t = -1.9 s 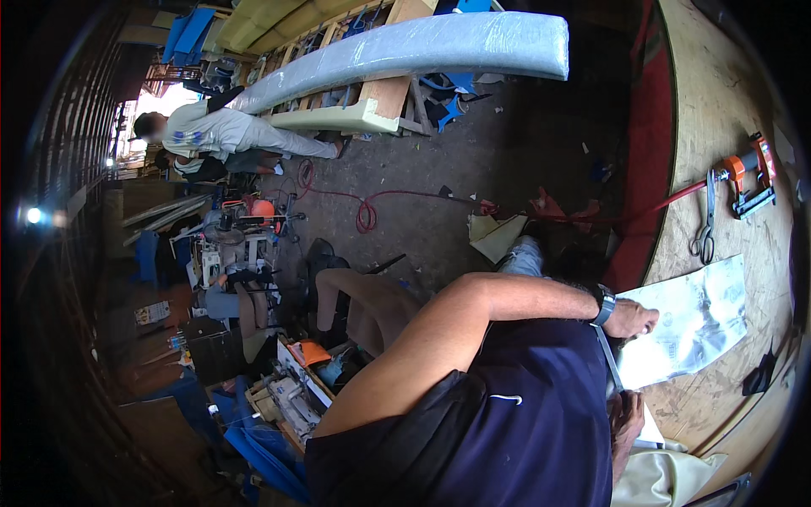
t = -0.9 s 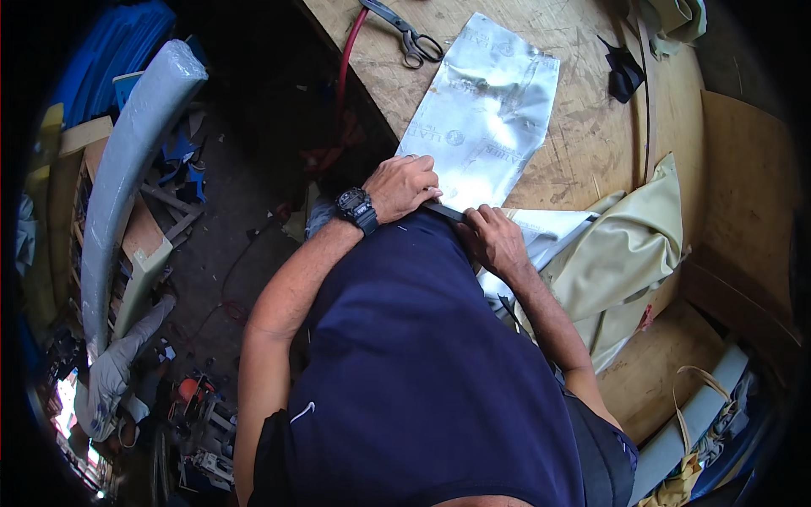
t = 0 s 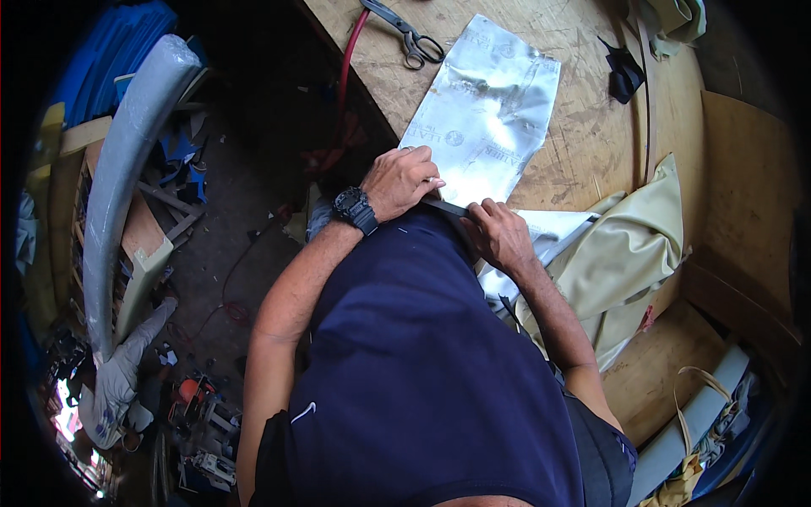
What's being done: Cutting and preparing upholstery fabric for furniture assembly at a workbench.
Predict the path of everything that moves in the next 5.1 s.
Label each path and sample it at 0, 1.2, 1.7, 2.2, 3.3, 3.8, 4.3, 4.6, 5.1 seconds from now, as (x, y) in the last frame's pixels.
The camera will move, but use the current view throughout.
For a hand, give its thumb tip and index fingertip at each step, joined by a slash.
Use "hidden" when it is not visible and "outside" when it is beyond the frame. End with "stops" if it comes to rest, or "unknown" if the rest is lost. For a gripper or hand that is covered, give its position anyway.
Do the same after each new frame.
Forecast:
long thin knife: (452, 209) (450, 199) (467, 159) (483, 120) (443, 210) (438, 196) (446, 195) (425, 189) (433, 176)
right hand: (466, 223)/(474, 215) (468, 214)/(479, 208) (534, 206)/(535, 205) (479, 165)/(474, 172) (499, 229)/(490, 213) (462, 217)/(449, 196) (473, 216)/(465, 197) (468, 219)/(461, 200) (463, 204)/(452, 182)

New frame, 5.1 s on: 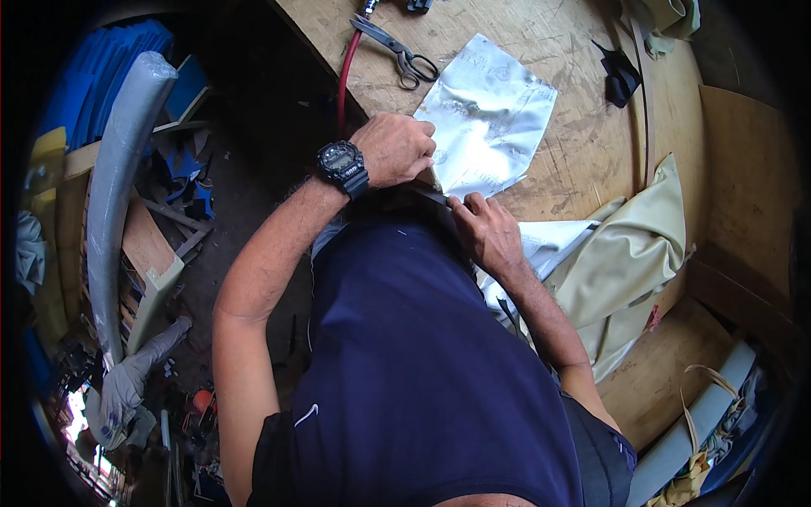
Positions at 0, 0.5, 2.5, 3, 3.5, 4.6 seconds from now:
shiny white-backed upholstery fabric piece: (485, 119) (487, 118) (494, 123) (464, 121) (474, 131) (478, 124)
long thin knife: (433, 195) (450, 201) (499, 150) (483, 193) hidden (436, 198)
left hand: (429, 160)/(417, 154) (430, 141)/(418, 139) (451, 188)/(455, 167) (416, 193)/(411, 184) (422, 182)/(414, 175) (433, 176)/(422, 168)
right hand: (463, 221)/(452, 200) (491, 226)/(487, 211) (482, 197)/(476, 195) (458, 231)/(447, 231) (508, 216)/(509, 213) (459, 225)/(447, 203)

